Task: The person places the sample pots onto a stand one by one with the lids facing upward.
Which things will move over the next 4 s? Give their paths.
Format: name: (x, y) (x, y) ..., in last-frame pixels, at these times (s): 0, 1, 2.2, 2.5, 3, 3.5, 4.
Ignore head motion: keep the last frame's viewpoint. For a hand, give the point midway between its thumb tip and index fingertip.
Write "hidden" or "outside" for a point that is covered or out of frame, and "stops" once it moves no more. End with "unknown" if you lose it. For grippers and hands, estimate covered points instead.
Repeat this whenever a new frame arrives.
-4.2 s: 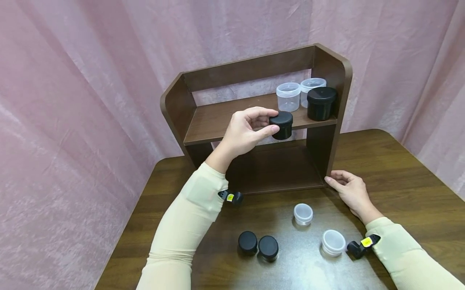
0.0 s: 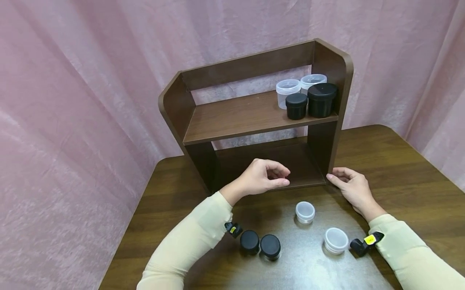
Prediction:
small clear plastic pot: (305, 212) (305, 212) (301, 209) (298, 206) (292, 192) (289, 184) (289, 179)
left hand: (286, 179) (300, 210) (296, 208) (294, 204) (287, 190) (285, 181) (284, 176)

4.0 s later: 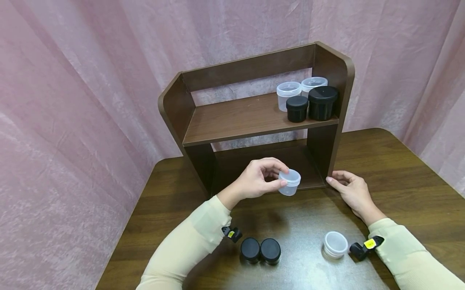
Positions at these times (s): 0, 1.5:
small clear plastic pot: (289, 182) (270, 126)
left hand: (284, 179) (261, 124)

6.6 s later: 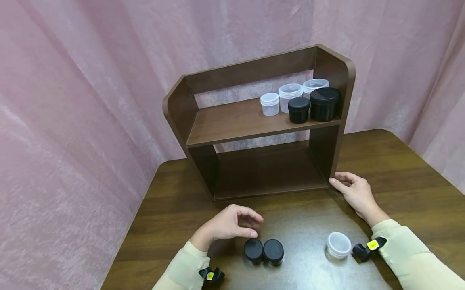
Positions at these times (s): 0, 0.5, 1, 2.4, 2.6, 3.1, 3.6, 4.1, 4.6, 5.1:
small black pot: (254, 251) (254, 250) (254, 251) (252, 221) (249, 217) (249, 217) (249, 217) (250, 215) (250, 213) (250, 211)
left hand: (257, 227) (254, 240) (253, 245) (249, 218) (246, 214) (246, 216) (246, 216) (247, 214) (247, 212) (246, 209)

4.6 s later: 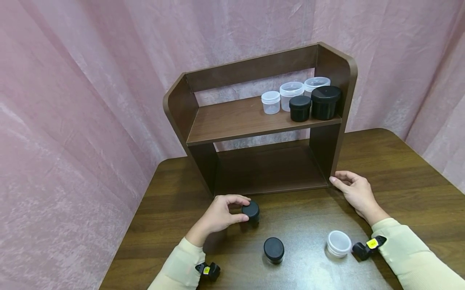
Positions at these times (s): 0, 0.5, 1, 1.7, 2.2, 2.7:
small black pot: (251, 212) (251, 210) (256, 201) (264, 170) (265, 143) (271, 120)
left hand: (247, 211) (246, 208) (252, 200) (259, 172) (261, 141) (267, 116)

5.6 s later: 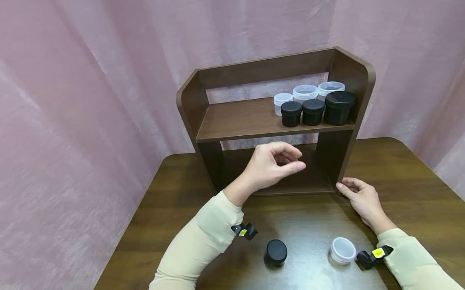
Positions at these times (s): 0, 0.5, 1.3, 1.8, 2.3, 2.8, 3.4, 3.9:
small clear plastic pot: (342, 251) (342, 251) (342, 251) (345, 252) (345, 254) (340, 251) (325, 241) (317, 226)
left hand: (298, 161) (322, 221) (332, 239) (338, 252) (339, 254) (335, 251) (323, 239) (315, 224)

